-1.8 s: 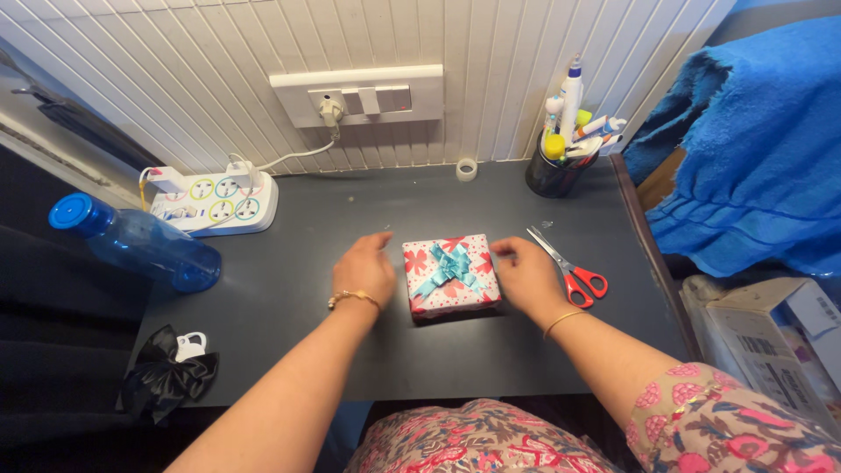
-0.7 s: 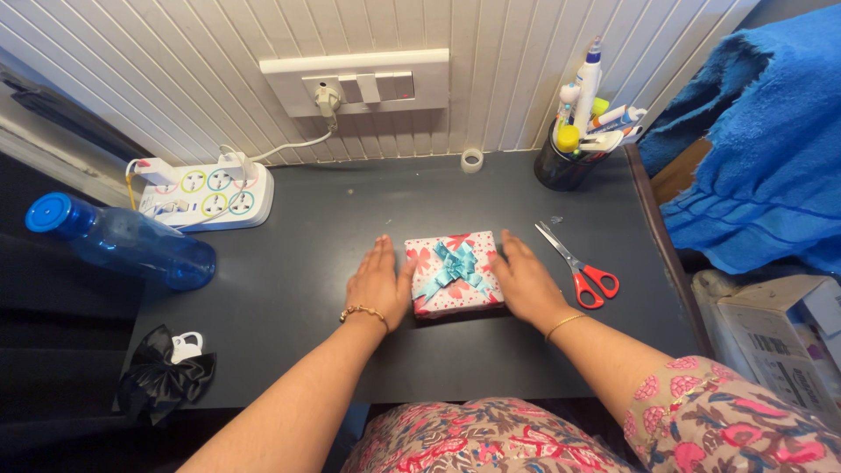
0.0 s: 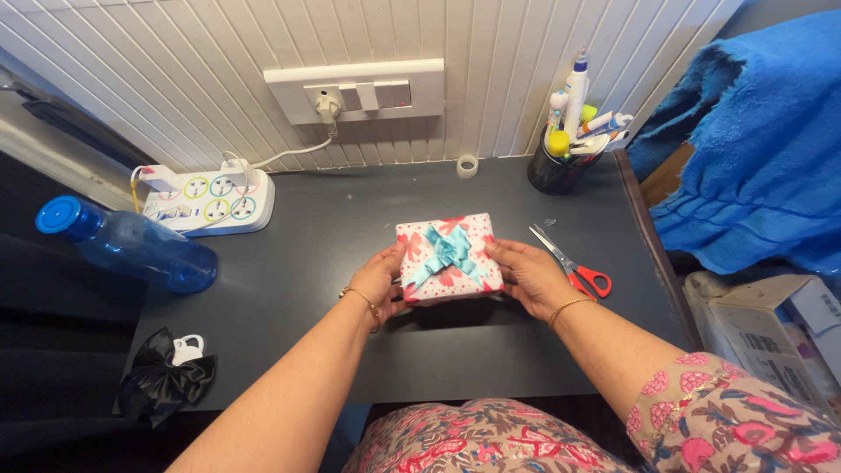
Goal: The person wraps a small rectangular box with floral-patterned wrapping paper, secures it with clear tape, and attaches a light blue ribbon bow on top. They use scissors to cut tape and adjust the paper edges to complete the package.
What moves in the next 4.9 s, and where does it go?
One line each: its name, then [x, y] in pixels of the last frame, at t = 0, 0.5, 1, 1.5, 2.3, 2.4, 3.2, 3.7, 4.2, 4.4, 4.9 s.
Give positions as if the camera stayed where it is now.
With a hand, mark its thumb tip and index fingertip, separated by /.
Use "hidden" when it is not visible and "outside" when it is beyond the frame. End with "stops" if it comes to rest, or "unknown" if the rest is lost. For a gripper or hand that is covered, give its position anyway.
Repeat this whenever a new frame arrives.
red and white wrapped gift box with light blue bow: [448, 259] [432, 258] [435, 255] [461, 256] [465, 245] [463, 243] [481, 239] [450, 248] [458, 274] [456, 274] [466, 272]
left hand: [403, 242]/[407, 247] [382, 252]/[406, 259] [388, 240]/[409, 250] [439, 240]/[434, 223] [416, 262]/[432, 226] [414, 262]/[440, 230] [441, 264]/[445, 221] [410, 228]/[414, 241] [413, 243]/[423, 279] [413, 245]/[418, 281] [416, 241]/[412, 274]
right hand: [491, 245]/[482, 244] [479, 244]/[467, 232] [493, 244]/[479, 238] [518, 236]/[489, 250] [538, 216]/[495, 224] [532, 215]/[497, 226] [536, 215]/[510, 225] [504, 235]/[488, 240] [496, 247]/[491, 272] [495, 248]/[491, 275] [504, 281]/[501, 308]

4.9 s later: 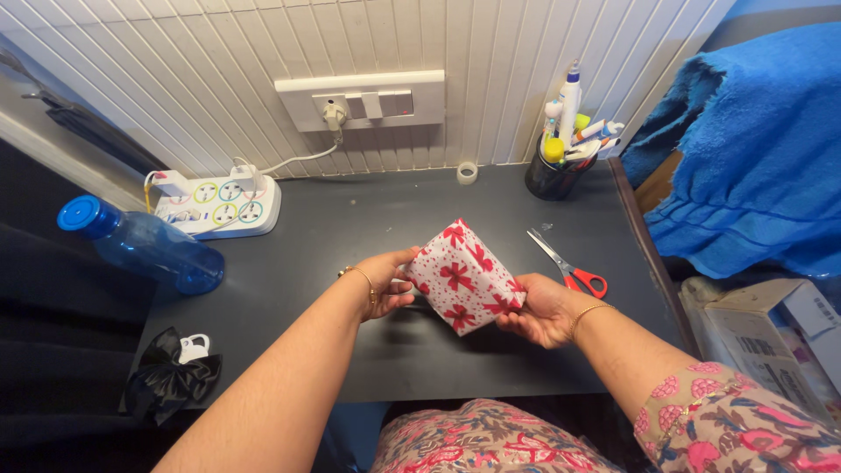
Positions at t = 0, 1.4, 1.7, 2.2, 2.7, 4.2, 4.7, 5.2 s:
red and white wrapped gift box with light blue bow: [465, 277] [434, 253] [434, 255] [460, 257] [445, 260] [458, 242] [466, 213] [455, 220]
left hand: [416, 248]/[413, 280] [360, 230]/[401, 246] [361, 229]/[400, 243] [419, 242]/[414, 229] [397, 247]/[400, 231] [413, 227]/[410, 212] [419, 198]/[417, 182] [405, 209]/[407, 197]
right hand: [504, 287]/[501, 313] [481, 264]/[474, 254] [486, 247]/[470, 255] [513, 247]/[485, 251] [501, 248]/[481, 247] [513, 232]/[492, 236] [526, 203]/[502, 207] [513, 207]/[495, 214]

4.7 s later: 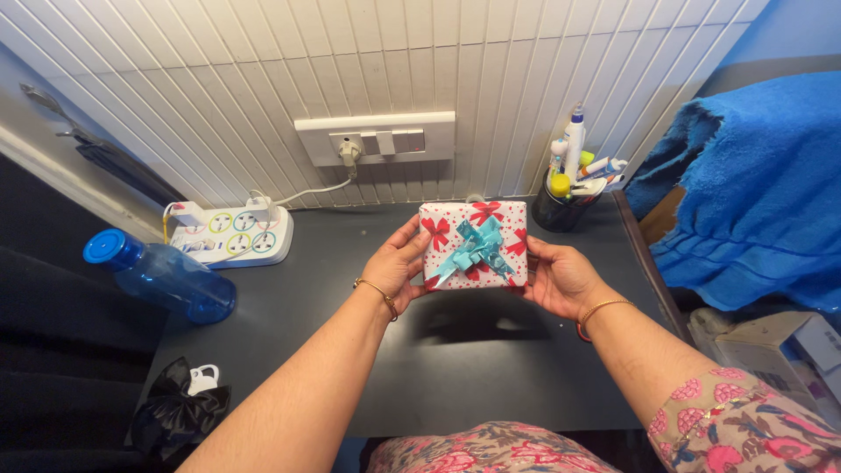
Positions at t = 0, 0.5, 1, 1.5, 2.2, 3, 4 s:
red and white wrapped gift box with light blue bow: [473, 246] [463, 251] [439, 265] [463, 274] [496, 276] [465, 303] [447, 305]
left hand: [428, 231]/[426, 215] [415, 241]/[416, 229] [373, 242]/[416, 256] [361, 236]/[416, 252] [357, 228]/[446, 243] [373, 261]/[422, 289] [364, 266]/[402, 296]
right hand: [530, 237]/[507, 240] [518, 240]/[500, 246] [494, 258]/[472, 257] [519, 246]/[492, 262] [547, 255]/[494, 283] [521, 262]/[491, 303] [522, 255]/[501, 274]

